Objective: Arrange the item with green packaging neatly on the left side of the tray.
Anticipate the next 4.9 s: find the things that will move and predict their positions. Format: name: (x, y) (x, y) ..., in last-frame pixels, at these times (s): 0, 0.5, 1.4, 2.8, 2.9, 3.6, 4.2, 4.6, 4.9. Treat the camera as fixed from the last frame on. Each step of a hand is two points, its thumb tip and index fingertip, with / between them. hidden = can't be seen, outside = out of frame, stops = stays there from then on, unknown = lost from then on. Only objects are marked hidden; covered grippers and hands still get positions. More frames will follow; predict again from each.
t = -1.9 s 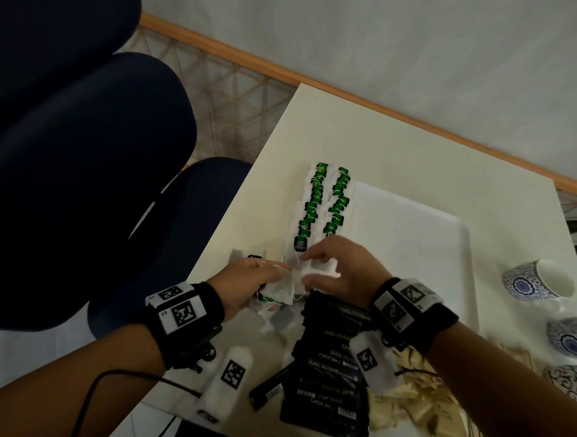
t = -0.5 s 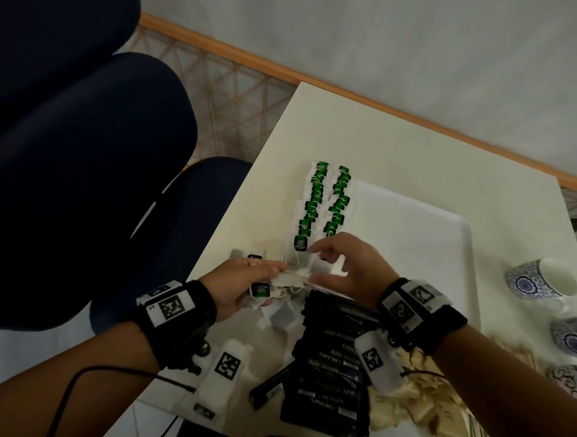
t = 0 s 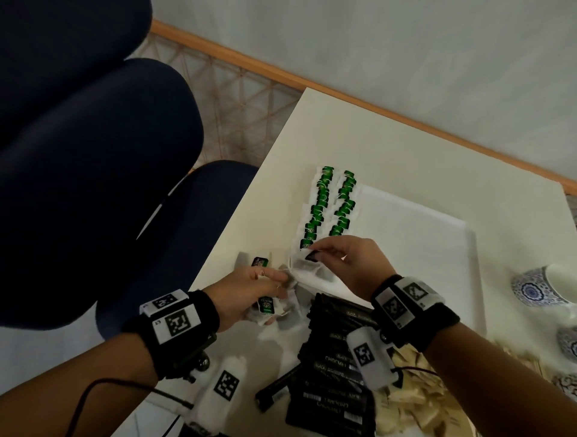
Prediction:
bunch of green-tagged tea bags: (269, 303) (258, 303) (269, 296) (283, 300) (282, 301) (277, 299) (286, 312) (285, 307) (278, 309)
green-tagged tea bag: (309, 259) (301, 265) (304, 257) (322, 271) (325, 275) hidden hidden hidden hidden
green-tagged tea bag: hidden hidden hidden hidden hidden hidden (301, 298) (305, 285) (312, 270)
left hand: (280, 294)/(290, 282) (258, 300)/(277, 286) (276, 277)/(285, 274) (282, 289)/(294, 271) (274, 295)/(289, 272) (279, 282)/(289, 271) (310, 305)/(315, 282) (306, 290)/(304, 292) (291, 290)/(297, 281)
right hand: (317, 252)/(309, 249) (304, 257)/(298, 257) (297, 263)/(294, 247) (328, 267)/(323, 264) (331, 269)/(325, 265) (290, 298)/(289, 285) (313, 290)/(306, 302) (304, 278)/(300, 265) (321, 267)/(319, 262)

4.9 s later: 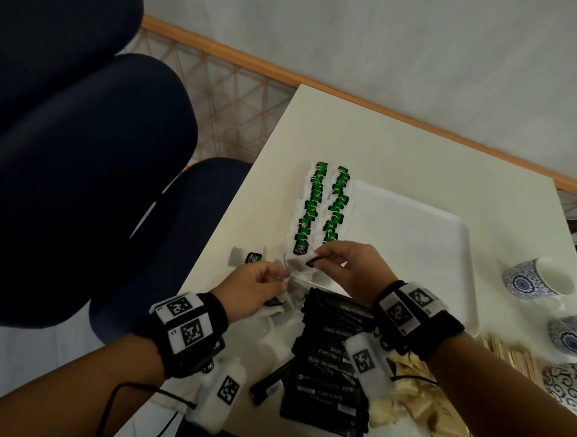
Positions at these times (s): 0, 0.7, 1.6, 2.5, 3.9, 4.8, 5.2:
bunch of green-tagged tea bags: (272, 304) (275, 277) hidden hidden hidden hidden (266, 272)
green-tagged tea bag: (307, 265) (304, 258) (305, 246) stops
green-tagged tea bag: hidden hidden hidden hidden (325, 244) (323, 251) (326, 261)
left hand: (285, 284)/(290, 275) (286, 271)/(280, 259) (302, 265)/(279, 257) (305, 252)/(292, 221) (319, 235)/(325, 241) (326, 265)/(325, 259) (265, 264)/(273, 256)
right hand: (315, 261)/(312, 257) (304, 248)/(298, 245) (325, 264)/(328, 259) (318, 260)/(341, 236) (342, 244)/(325, 231) (330, 245)/(321, 238) (326, 253)/(320, 251)

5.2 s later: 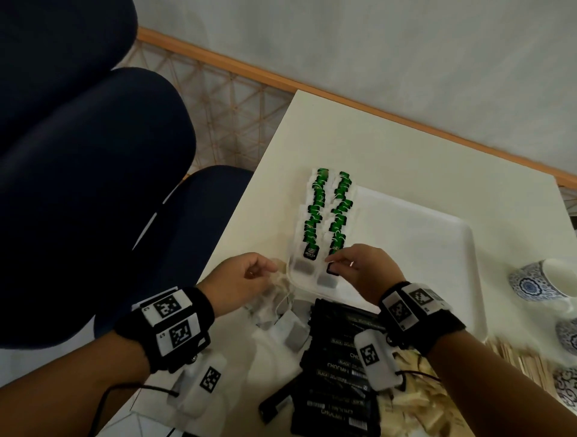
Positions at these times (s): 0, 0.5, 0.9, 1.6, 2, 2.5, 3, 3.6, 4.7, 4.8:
bunch of green-tagged tea bags: (270, 287) (259, 293) (268, 299) (276, 296) (270, 296) (265, 294) (273, 297) (272, 298) (278, 294) (278, 293)
green-tagged tea bag: (291, 331) (291, 331) (305, 310) (332, 272) (311, 267) (304, 263) stops
green-tagged tea bag: hidden hidden hidden hidden hidden hidden hidden (296, 284) (326, 268) (327, 275)
left hand: (269, 278)/(277, 269) (257, 298)/(261, 275) (281, 324)/(279, 277) (272, 301)/(269, 292) (269, 290)/(261, 286) (261, 286)/(257, 284) (270, 291)/(264, 287) (271, 292)/(262, 290) (277, 290)/(273, 288) (276, 287)/(273, 287)
right hand: (330, 263)/(324, 262) (309, 277)/(302, 272) (281, 318)/(277, 311) (335, 270)/(318, 253) (329, 255)/(316, 249) (310, 253)/(300, 248) (290, 315)/(289, 290) (307, 274)/(312, 271) (333, 254)/(325, 253) (332, 260)/(324, 260)

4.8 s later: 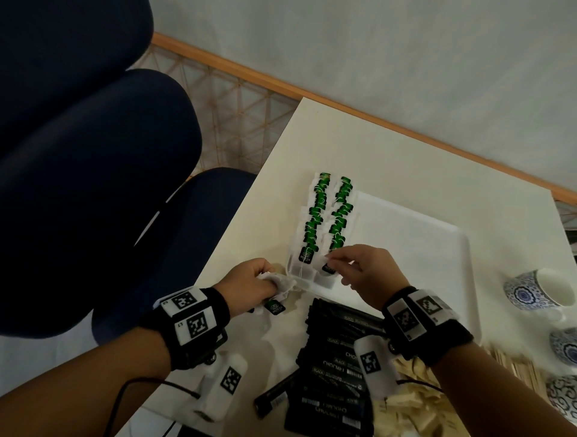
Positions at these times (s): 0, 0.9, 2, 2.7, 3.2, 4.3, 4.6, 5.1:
bunch of green-tagged tea bags: (278, 289) (280, 288) (280, 277) (273, 261) (254, 260) (265, 268) (271, 277) (270, 304)
green-tagged tea bag: (327, 268) hidden (340, 262) (340, 262) (340, 262) (340, 262) hidden hidden
green-tagged tea bag: hidden hidden (302, 289) (323, 257) (305, 265) stops
left hand: (276, 284)/(273, 283) (284, 288)/(285, 281) (295, 261)/(296, 266) (283, 242)/(286, 250) (260, 236)/(266, 246) (275, 249)/(277, 260) (282, 254)/(284, 270) (284, 256)/(305, 288)
right hand: (332, 259)/(324, 259) (286, 284)/(286, 268) (314, 296)/(296, 275) (330, 256)/(325, 253) (307, 261)/(302, 251) (306, 286)/(291, 288) (301, 279)/(297, 262) (284, 289)/(279, 275)

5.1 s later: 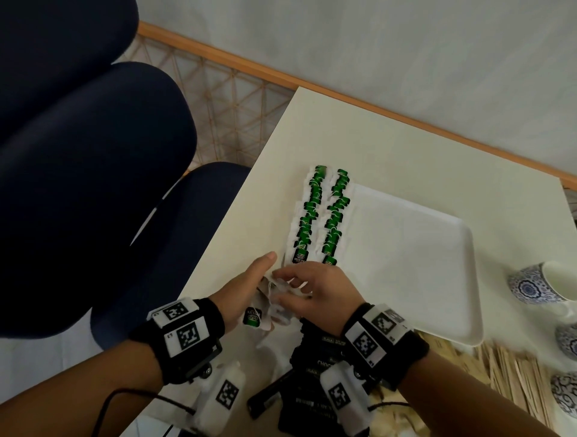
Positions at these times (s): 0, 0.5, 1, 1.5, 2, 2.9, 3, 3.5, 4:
bunch of green-tagged tea bags: (261, 305) (260, 293) (253, 288) (273, 295) (262, 310) (233, 276) (235, 277) (265, 286) (269, 302)
green-tagged tea bag: (281, 300) (315, 261) (320, 274) hidden hidden hidden hidden hidden hidden
green-tagged tea bag: hidden hidden hidden (291, 289) (287, 293) (299, 269) (299, 270) (304, 266) hidden
green-tagged tea bag: hidden hidden hidden hidden hidden (243, 272) (245, 273) (277, 281) (314, 277)
green-tagged tea bag: hidden hidden hidden hidden hidden (214, 291) (214, 292) (245, 301) (266, 305)
left hand: (275, 255)/(298, 287) (271, 292)/(278, 287) (258, 295)/(269, 285) (288, 291)/(294, 288) (289, 275)/(294, 292) (236, 273)/(246, 256) (240, 274)/(248, 257) (272, 270)/(278, 264) (295, 273)/(301, 266)
right hand: (274, 289)/(270, 274) (323, 258)/(321, 263) (327, 267)/(326, 273) (294, 287)/(286, 271) (288, 276)/(281, 270) (311, 261)/(302, 261) (310, 261)/(301, 261) (305, 258)/(300, 249) (318, 274)/(302, 260)

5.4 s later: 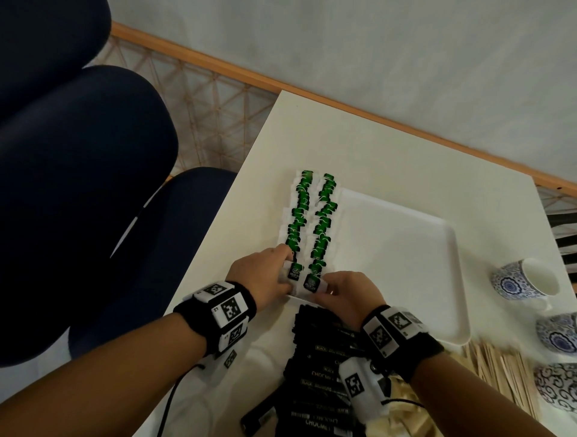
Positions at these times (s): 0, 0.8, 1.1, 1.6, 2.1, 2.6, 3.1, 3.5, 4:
green-tagged tea bag: hidden (258, 294) (269, 305) (308, 300) (303, 266) (298, 280) (290, 286) (290, 275) (293, 274)
left hand: (296, 283)/(291, 259) (264, 228)/(285, 258) (271, 236)/(294, 268) (302, 306)/(308, 290) (293, 273)/(294, 273) (291, 284)/(274, 266) (278, 269)/(274, 272) (270, 267)/(276, 264) (274, 261)/(267, 246)
right hand: (307, 291)/(320, 298) (312, 271)/(319, 257) (269, 332)/(267, 301) (311, 289)/(291, 287) (303, 277)/(308, 279) (307, 281)/(304, 279) (281, 282)/(286, 280) (279, 277)/(298, 260) (330, 257)/(338, 248)

